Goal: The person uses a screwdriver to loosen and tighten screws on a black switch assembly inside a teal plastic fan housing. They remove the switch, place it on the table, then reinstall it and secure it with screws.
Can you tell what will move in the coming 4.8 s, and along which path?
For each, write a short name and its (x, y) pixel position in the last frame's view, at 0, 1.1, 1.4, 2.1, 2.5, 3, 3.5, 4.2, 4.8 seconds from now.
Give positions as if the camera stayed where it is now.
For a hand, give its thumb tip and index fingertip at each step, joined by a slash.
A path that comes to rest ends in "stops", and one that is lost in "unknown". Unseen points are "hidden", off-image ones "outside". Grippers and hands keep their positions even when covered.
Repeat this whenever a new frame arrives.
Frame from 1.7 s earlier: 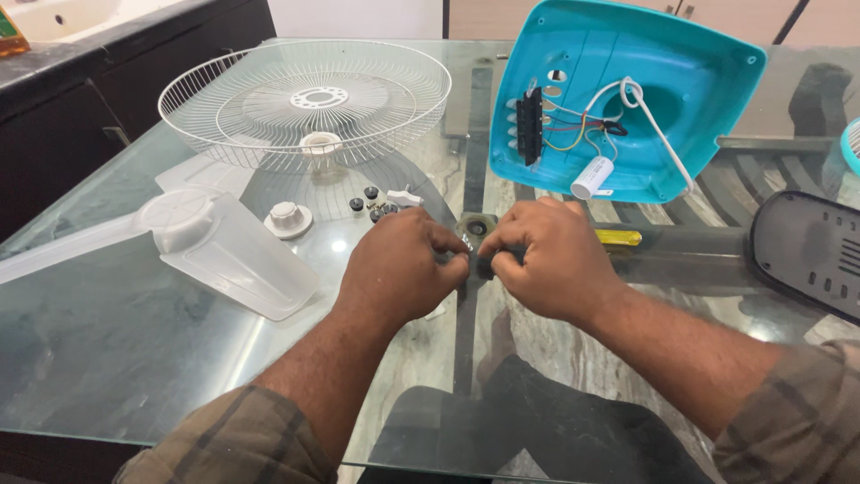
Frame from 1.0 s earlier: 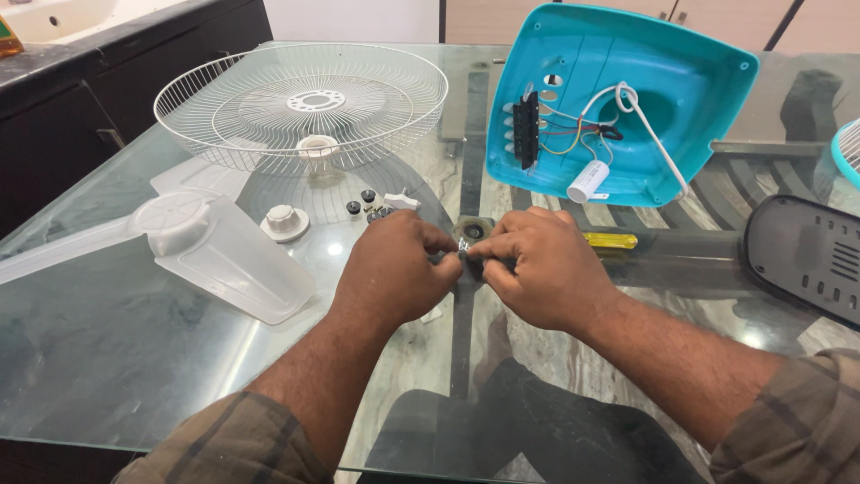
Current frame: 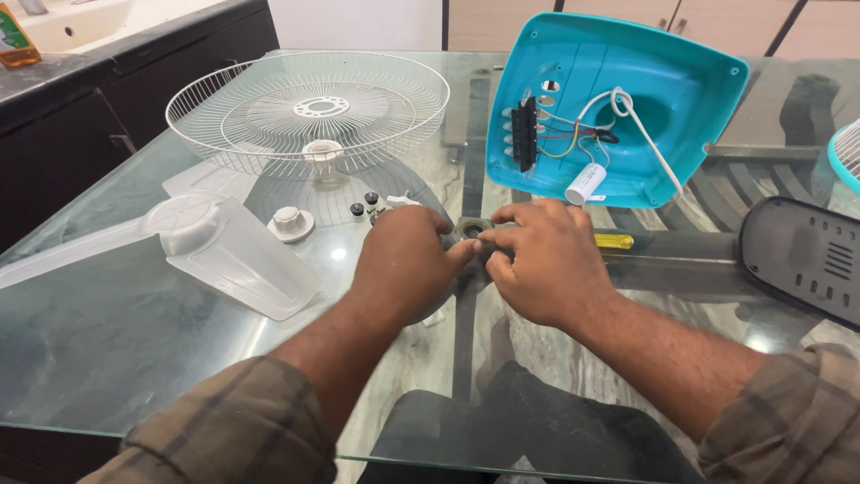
left hand: (475, 249)/(444, 242) (467, 242)/(441, 250) (397, 256)/(366, 268) (390, 280)/(355, 248) (379, 280)/(366, 266) (377, 279)/(369, 267) (376, 282)/(366, 269) (379, 288)/(376, 277) (381, 286)/(375, 279)
right hand: (497, 259)/(488, 240) (512, 255)/(504, 232) (505, 261)/(498, 238) (478, 275)/(467, 260) (442, 287)/(402, 258) (440, 288)/(394, 261) (440, 289)/(396, 262) (440, 287)/(404, 269) (441, 288)/(401, 267)

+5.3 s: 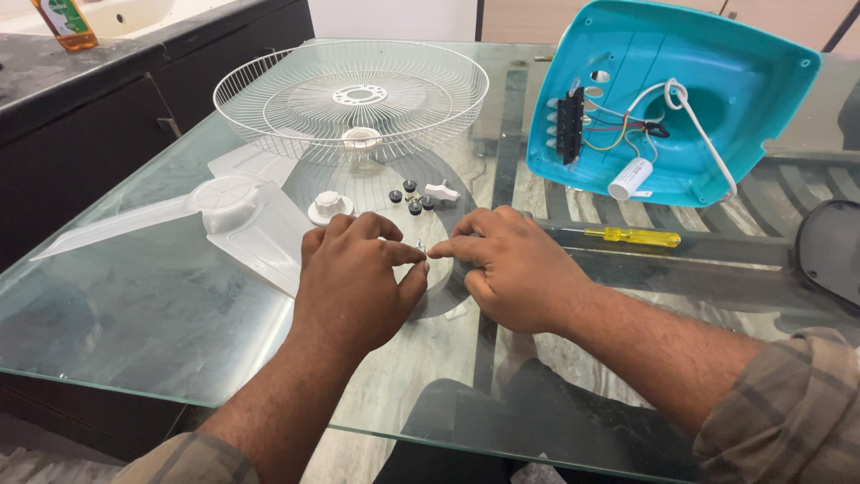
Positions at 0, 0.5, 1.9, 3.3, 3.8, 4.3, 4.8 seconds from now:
yellow screwdriver: (634, 237) (634, 237) (794, 137) (790, 154) outside outside outside
black vented base plate: (832, 254) (832, 254) (832, 254) (832, 254) outside outside outside
left hand: (421, 270)/(416, 261) (425, 272)/(411, 264) (569, 175)/(497, 102) (583, 181)/(509, 110) (595, 173)/(528, 89) outside outside
right hand: (479, 276)/(438, 252) (483, 276)/(453, 254) (786, 154)/(788, 151) (726, 191)/(788, 172) (811, 227)/outside outside outside

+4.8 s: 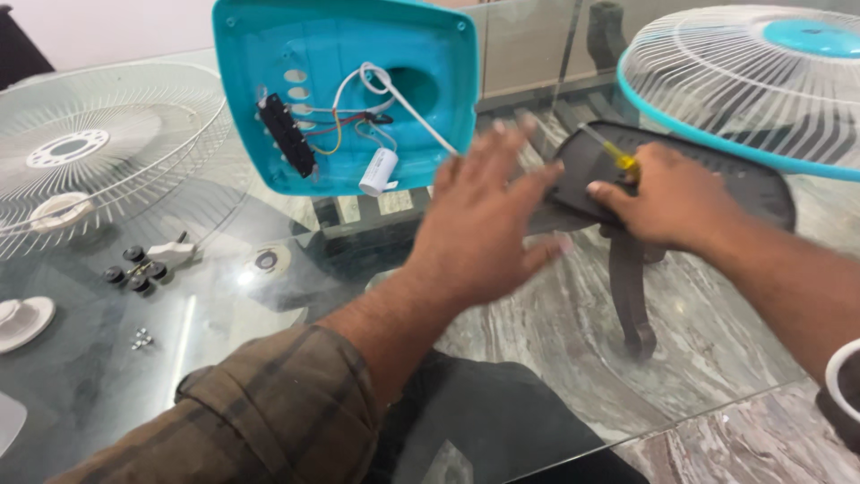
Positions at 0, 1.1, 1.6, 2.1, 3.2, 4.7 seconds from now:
yellow screwdriver: (622, 159) (610, 137) (501, 135) (499, 136) (448, 152) (438, 130)
teal fan housing with motor: (349, 94) (351, 102) (375, 97) (413, 100) (481, 86) (496, 80)
black vented base plate: (672, 184) (563, 187) stops
left hand: (563, 246)/(553, 163) (297, 191)/(202, 152) (304, 193)/(212, 148) (330, 217)/(282, 155) (234, 174)/(190, 169) (271, 183)/(246, 169)
right hand: (594, 191)/(642, 170) (587, 176)/(619, 164) (455, 174)/(490, 157) (455, 177)/(493, 161) (406, 204)/(462, 164) (408, 172)/(447, 120)

